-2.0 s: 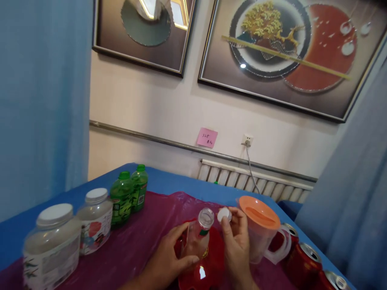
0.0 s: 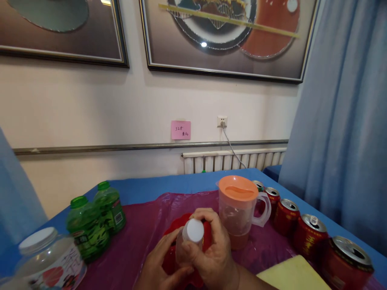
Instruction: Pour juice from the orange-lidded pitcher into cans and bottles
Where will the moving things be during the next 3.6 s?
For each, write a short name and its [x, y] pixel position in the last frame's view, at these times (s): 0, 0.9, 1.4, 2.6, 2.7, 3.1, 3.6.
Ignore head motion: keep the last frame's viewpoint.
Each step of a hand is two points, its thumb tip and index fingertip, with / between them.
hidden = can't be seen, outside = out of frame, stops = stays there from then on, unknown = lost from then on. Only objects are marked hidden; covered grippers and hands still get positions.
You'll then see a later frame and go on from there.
small white bottle cap: [195, 230] [195, 230] [197, 233] [189, 226] [189, 227] [190, 231] [193, 239]
right hand: [187, 246]/[195, 220] [191, 243]/[191, 220] [189, 249]/[189, 222] [195, 250]/[194, 215] [199, 241]/[191, 219] [196, 246]/[189, 219] [188, 252]/[196, 225]

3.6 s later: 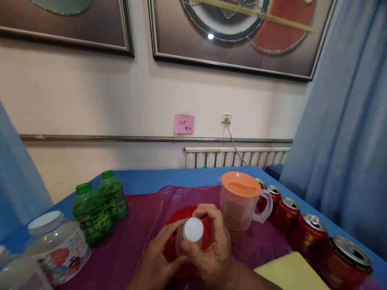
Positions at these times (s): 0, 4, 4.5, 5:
clear bottle with green label: [186, 242] [244, 170] stops
small white bottle cap: [193, 230] [245, 164] stops
clear bottle with white leaf-print label: [18, 275] hidden [121, 222] [177, 236]
wide white bottle cap: [2, 253] outside [171, 231] [199, 245]
left hand: [191, 251]/[186, 221] [176, 243]/[180, 226] [174, 241]/[179, 232] [177, 241]/[174, 217]
right hand: [190, 242]/[198, 216] outside [176, 230]/[182, 213] [192, 252]/[199, 229]

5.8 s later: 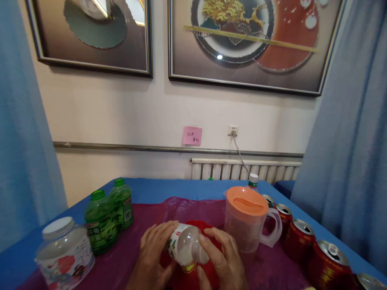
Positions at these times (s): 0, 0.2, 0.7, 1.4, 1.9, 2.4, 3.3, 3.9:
clear bottle with white leaf-print label: [184, 244] [186, 245] [183, 244] [181, 237] [185, 236] [187, 237] [188, 239] [187, 242]
wide white bottle cap: [203, 252] [206, 254] [204, 258] outside outside outside outside hidden
orange-lidded pitcher: [246, 220] [246, 220] [246, 220] [246, 220] [246, 220] [246, 220] [241, 203] [235, 200]
left hand: [180, 255]/[178, 228] [180, 255]/[178, 228] [181, 256]/[176, 228] [184, 253]/[176, 224] [186, 254]/[179, 225] [186, 255]/[182, 226] [186, 261]/[182, 230] [187, 264]/[183, 232]
right hand: [202, 264]/[203, 238] [197, 269]/[207, 233] [204, 267]/[205, 240] outside unknown

